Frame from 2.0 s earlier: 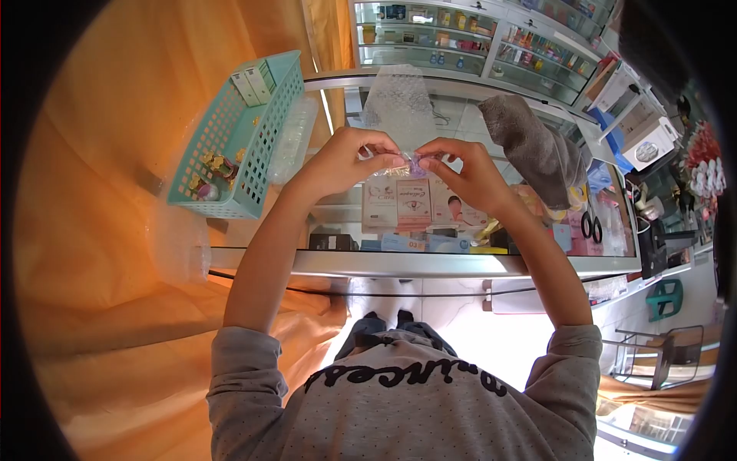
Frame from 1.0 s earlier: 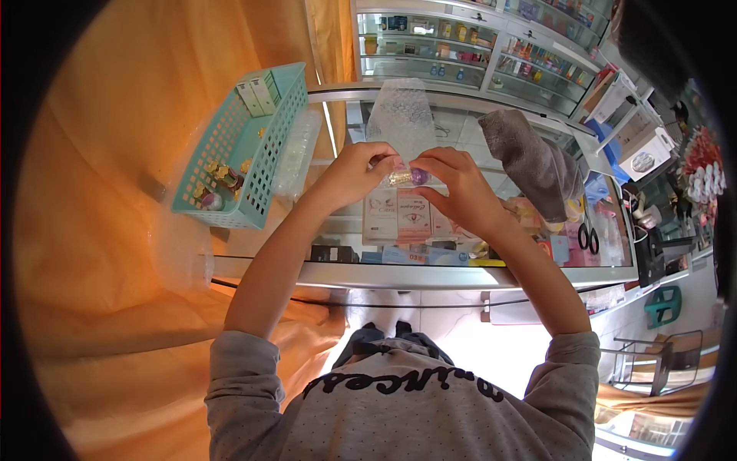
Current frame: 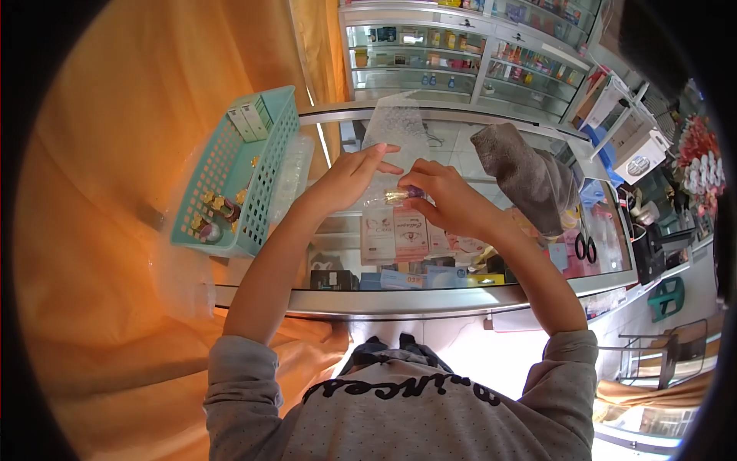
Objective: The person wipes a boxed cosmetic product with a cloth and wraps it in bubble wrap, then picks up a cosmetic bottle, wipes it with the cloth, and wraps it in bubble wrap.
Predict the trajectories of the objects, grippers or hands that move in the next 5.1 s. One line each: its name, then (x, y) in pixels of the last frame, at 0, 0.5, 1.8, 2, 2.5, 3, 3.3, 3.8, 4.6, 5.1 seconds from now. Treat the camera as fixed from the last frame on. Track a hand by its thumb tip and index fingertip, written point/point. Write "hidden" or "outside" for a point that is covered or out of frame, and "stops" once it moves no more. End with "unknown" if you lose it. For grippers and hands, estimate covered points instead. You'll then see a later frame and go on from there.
right hand: (411, 201)/(406, 187) (407, 197)/(406, 183) (413, 197)/(410, 181) (412, 200)/(409, 181) (418, 210)/(414, 194) (415, 193)/(417, 183) (414, 196)/(413, 180) (422, 210)/(416, 191) (420, 213)/(414, 191) (422, 207)/(419, 189)

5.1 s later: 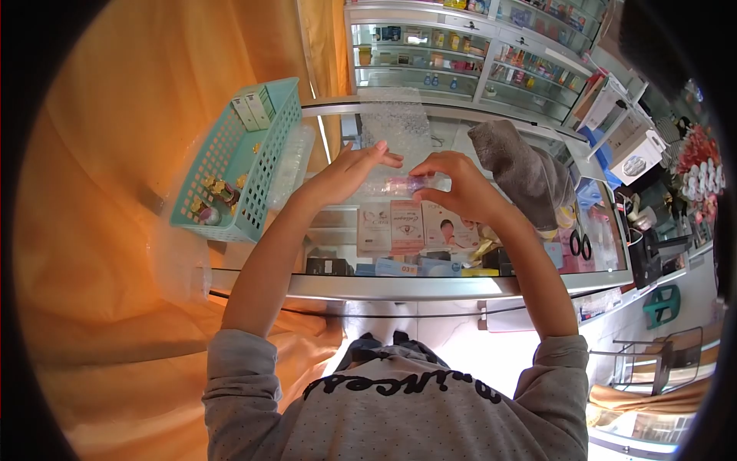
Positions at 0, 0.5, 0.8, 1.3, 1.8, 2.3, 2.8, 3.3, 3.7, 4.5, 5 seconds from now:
clear bubble wrap sheet: (395, 142) (396, 140) (396, 139) (401, 146) (401, 145) (402, 140) (397, 153) (397, 149) (397, 144) (398, 158) (396, 157)
left hand: (382, 141)/(398, 165) (395, 167)/(398, 163) (396, 172)/(401, 163) (386, 148)/(395, 155) (383, 146)/(394, 158) (383, 144)/(393, 157) (380, 146)/(389, 157) (381, 145)/(387, 157) (379, 143)/(386, 156) (399, 186)/(399, 171) (400, 206)/(400, 181)

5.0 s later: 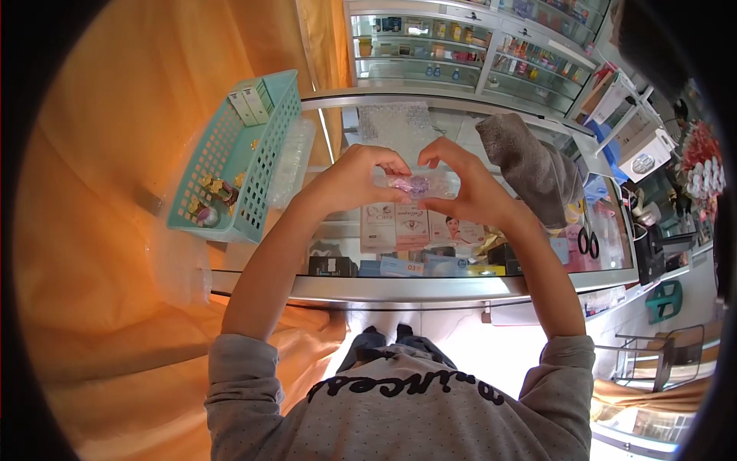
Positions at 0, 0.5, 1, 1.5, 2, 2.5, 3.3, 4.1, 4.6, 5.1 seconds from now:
clear bubble wrap sheet: (401, 152) (401, 160) (402, 156) (404, 155) (405, 165) (403, 160) (404, 170) stops
left hand: (406, 203)/(405, 177) (380, 133)/(390, 156) (379, 132)/(391, 155) (377, 127)/(390, 155) (375, 127)/(394, 155) unknown
right hand: (427, 199)/(423, 164) (424, 209)/(424, 187) (425, 189)/(419, 176) (422, 191)/(421, 176) (428, 201)/(422, 183) (422, 183)/(423, 170) (426, 200)/(428, 182) (424, 200)/(425, 174) (427, 204)/(432, 184) (427, 186)/(429, 173)

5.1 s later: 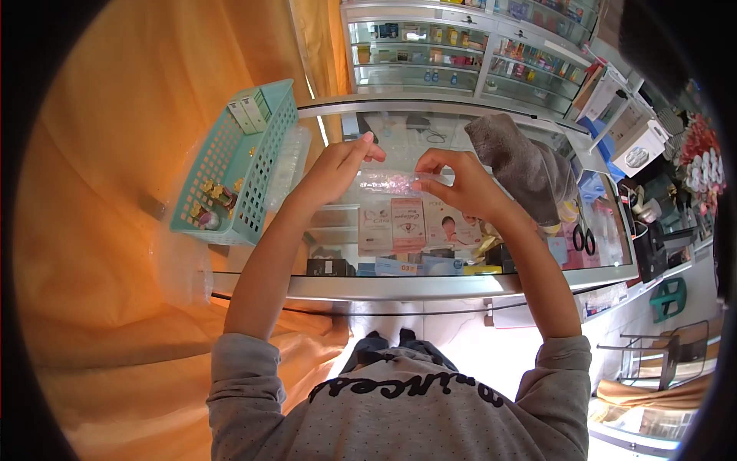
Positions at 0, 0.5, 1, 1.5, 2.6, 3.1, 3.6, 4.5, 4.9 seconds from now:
small purple cosmetic bottle with gold cap: (405, 183) (405, 180) (408, 184) (402, 180) (426, 129) (419, 136) (410, 140) (408, 138) (403, 141)
clear bubble wrap sheet: (398, 175) (397, 174) (402, 181) (398, 178) (412, 124) (409, 131) (407, 137) stops
left hand: (366, 135)/(379, 161) (365, 132)/(379, 161) (370, 136)/(385, 163) (374, 138)/(387, 167) (382, 129)/(390, 137) (389, 132)/(395, 139) (395, 143)/(399, 145) (392, 137)/(401, 132) (401, 143)/(401, 130)
right hand: (417, 187)/(420, 175) (416, 184)/(420, 171) (424, 200)/(423, 181) (419, 189)/(407, 170) (440, 132)/(424, 124) (434, 142)/(414, 129) (427, 149)/(408, 135) (422, 148)/(419, 140) (421, 146)/(420, 133)

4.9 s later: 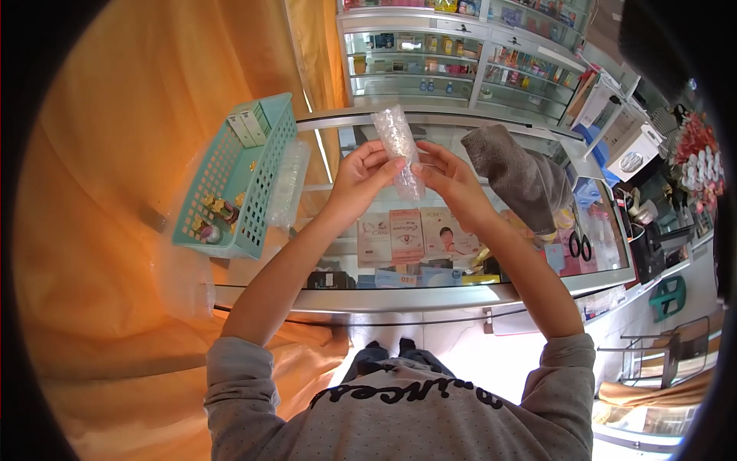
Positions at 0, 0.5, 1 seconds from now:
small purple cosmetic bottle with gold cap: (401, 156) (394, 172) (380, 185)
clear bubble wrap sheet: (400, 152) (392, 170) (378, 182)
left hand: (399, 157)/(399, 144) (398, 160)/(393, 146) (339, 163)/(333, 152)
right hand: (419, 160)/(417, 147) (401, 184)/(398, 181) (382, 197)/(379, 196)

